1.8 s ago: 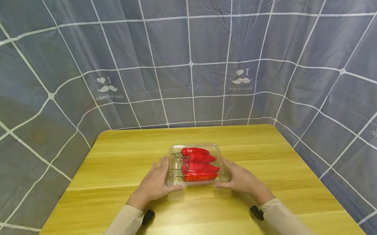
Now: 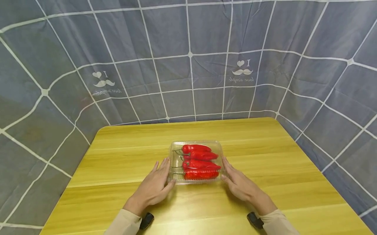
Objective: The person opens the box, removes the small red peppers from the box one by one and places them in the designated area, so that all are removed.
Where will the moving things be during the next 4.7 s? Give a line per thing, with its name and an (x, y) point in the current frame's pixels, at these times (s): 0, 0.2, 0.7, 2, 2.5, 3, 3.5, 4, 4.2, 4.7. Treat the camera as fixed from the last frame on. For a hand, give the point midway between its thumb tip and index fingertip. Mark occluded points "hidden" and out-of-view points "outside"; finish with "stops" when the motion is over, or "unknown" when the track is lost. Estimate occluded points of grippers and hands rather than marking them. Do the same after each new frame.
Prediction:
left hand: (170, 170) (170, 168) (169, 148) (171, 143) (171, 148) (170, 166) stops
right hand: (221, 167) (221, 166) (219, 145) (213, 140) (214, 139) (209, 149) (202, 155) (202, 160) stops

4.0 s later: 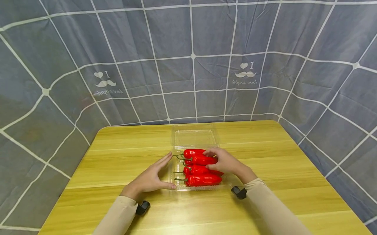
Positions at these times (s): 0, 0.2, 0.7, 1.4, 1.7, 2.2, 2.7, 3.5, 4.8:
small red pepper: (204, 161) (204, 160) (203, 161) (209, 149) (218, 145) (232, 147) (239, 154) stops
right hand: (203, 162) (203, 163) (204, 163) (210, 153) (218, 148) (231, 147) (238, 154) (242, 150) (204, 172)

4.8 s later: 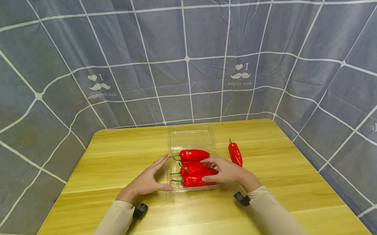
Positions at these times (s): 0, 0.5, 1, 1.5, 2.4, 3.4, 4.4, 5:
small red pepper: (201, 169) (201, 169) (200, 169) (198, 169) (199, 166) (224, 148) (245, 152) (244, 155)
right hand: (200, 172) (198, 173) (198, 172) (197, 171) (198, 166) (223, 147) (246, 152) (245, 155)

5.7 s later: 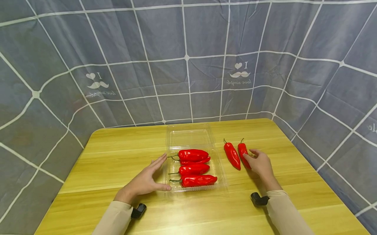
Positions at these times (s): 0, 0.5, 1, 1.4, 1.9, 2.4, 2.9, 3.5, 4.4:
small red pepper: (199, 181) (199, 181) (199, 181) (199, 181) (199, 181) (197, 181) (197, 181) (199, 166) (238, 144)
right hand: (245, 153) (235, 146) (216, 156) (205, 168) (198, 180) (198, 183) (197, 183) (199, 169) (238, 145)

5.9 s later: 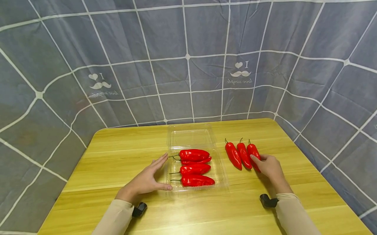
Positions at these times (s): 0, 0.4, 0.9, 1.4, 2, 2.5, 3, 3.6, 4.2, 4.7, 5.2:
small red pepper: (194, 155) (194, 155) (194, 155) (194, 155) (194, 155) (193, 156) (192, 157) (194, 151) (208, 140) (228, 136) (250, 139)
right hand: (254, 158) (253, 148) (234, 146) (211, 153) (197, 158) (195, 159) (195, 160) (196, 156) (209, 145) (230, 140) (253, 144)

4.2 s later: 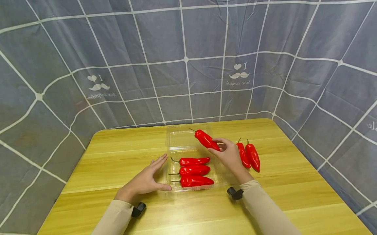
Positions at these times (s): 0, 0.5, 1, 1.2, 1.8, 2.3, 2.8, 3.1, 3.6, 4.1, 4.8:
small red pepper: (207, 140) (227, 136) (248, 139) (258, 142) (263, 153) (261, 157) stops
right hand: (208, 145) (229, 140) (251, 144) (260, 146) (266, 159) (265, 162) (254, 150) (244, 152) (226, 160) (208, 167) (196, 179)

